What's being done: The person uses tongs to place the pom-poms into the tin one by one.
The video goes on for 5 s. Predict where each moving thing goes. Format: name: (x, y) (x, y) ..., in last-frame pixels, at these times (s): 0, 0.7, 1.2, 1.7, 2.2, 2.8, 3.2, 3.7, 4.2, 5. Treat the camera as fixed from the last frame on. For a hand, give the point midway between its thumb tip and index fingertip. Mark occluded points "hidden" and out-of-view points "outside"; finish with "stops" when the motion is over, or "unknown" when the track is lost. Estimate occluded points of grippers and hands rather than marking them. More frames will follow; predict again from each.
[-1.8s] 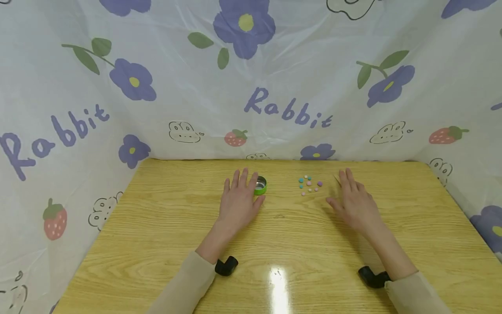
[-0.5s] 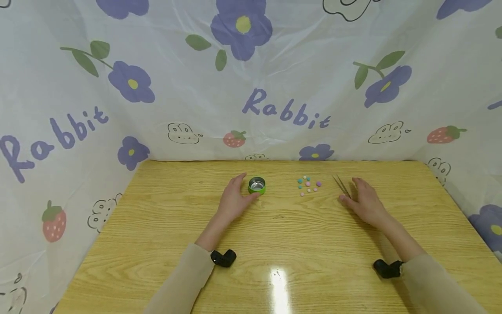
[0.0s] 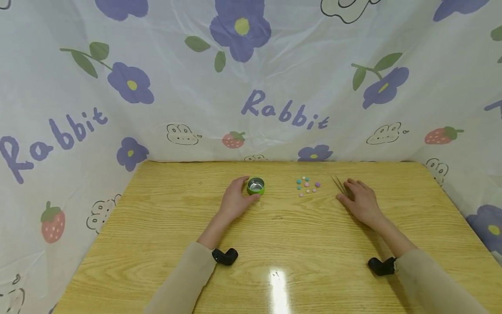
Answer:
metal tweezers: (341, 188) (339, 187) (344, 184) (340, 182) (333, 190) (333, 190) (332, 190) (332, 190) (332, 190) (323, 183)
purple pom-pom: (318, 185) (318, 185) (318, 185) (318, 185) (318, 185) (318, 185) (318, 185) (317, 185) (317, 184) (308, 177)
right hand: (333, 188) (333, 188) (337, 185) (334, 185) (329, 192) (328, 192) (326, 192) (327, 192) (327, 192) (320, 186)

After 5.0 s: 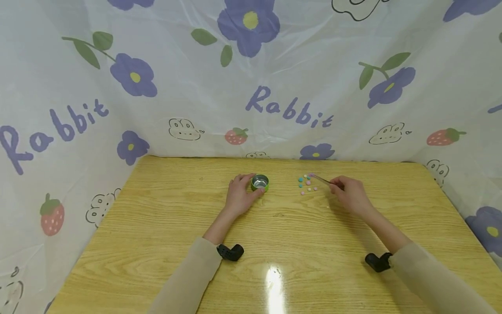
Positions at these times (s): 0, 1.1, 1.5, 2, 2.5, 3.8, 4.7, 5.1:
metal tweezers: (325, 181) (291, 179) (282, 182) (278, 182) (279, 181) (318, 178) (330, 191) (330, 193)
purple pom-pom: (311, 175) (276, 175) (267, 178) (262, 178) (261, 184) stops
right hand: (322, 184) (287, 183) (278, 184) (274, 185) (273, 184) (314, 182) (326, 191) (327, 194)

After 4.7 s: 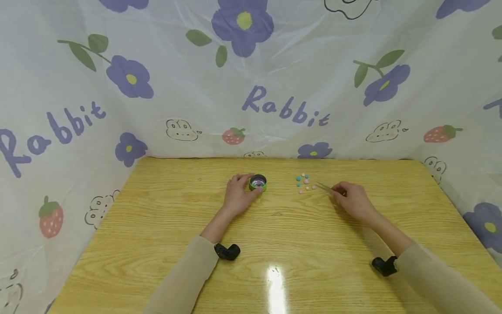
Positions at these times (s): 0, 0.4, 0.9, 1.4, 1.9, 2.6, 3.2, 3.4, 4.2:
metal tweezers: (328, 189) (328, 191) (328, 192) (328, 192) (329, 193) (325, 188) (321, 187) (317, 186) (295, 181)
small white pom-pom: (314, 187) (314, 187) (314, 187) (313, 187) (313, 187) (310, 183) (306, 182) (302, 181) (280, 177)
right hand: (324, 190) (325, 193) (324, 194) (324, 194) (324, 194) (322, 191) (316, 190) (312, 188) (292, 185)

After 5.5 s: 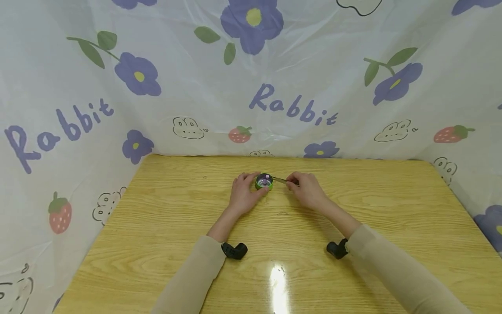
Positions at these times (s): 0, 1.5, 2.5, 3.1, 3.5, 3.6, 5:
metal tweezers: (282, 181) (311, 174) (327, 186) stops
right hand: (279, 183) (305, 177) (323, 189) stops

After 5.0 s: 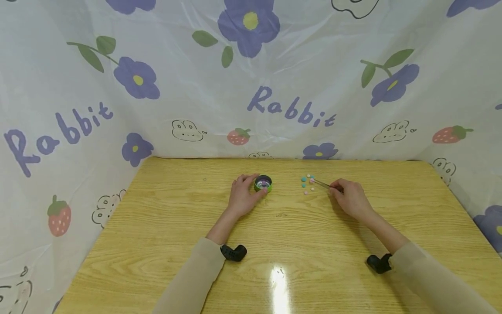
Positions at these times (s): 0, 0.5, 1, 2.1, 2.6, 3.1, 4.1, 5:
metal tweezers: (326, 186) (321, 183) (310, 182) (289, 184) (283, 184) (283, 182) (297, 181) (318, 187)
pink pom-pom: (311, 181) (306, 178) (296, 177) (275, 180) (267, 180) (267, 185) stops
right hand: (322, 188) (316, 186) (306, 185) (286, 186) (279, 186) (278, 185) (292, 184) (313, 189)

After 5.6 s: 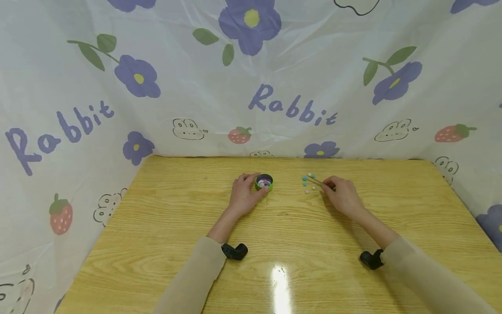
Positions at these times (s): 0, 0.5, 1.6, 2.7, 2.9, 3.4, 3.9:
metal tweezers: (320, 183) (319, 184) (311, 182) (294, 183) (290, 181) (285, 183) (282, 182)
teal pom-pom: (304, 178) (305, 179) (296, 176) (279, 178) (276, 177) (270, 178) (267, 177)
right hand: (314, 185) (314, 186) (307, 185) (289, 186) (286, 185) (281, 186) (278, 185)

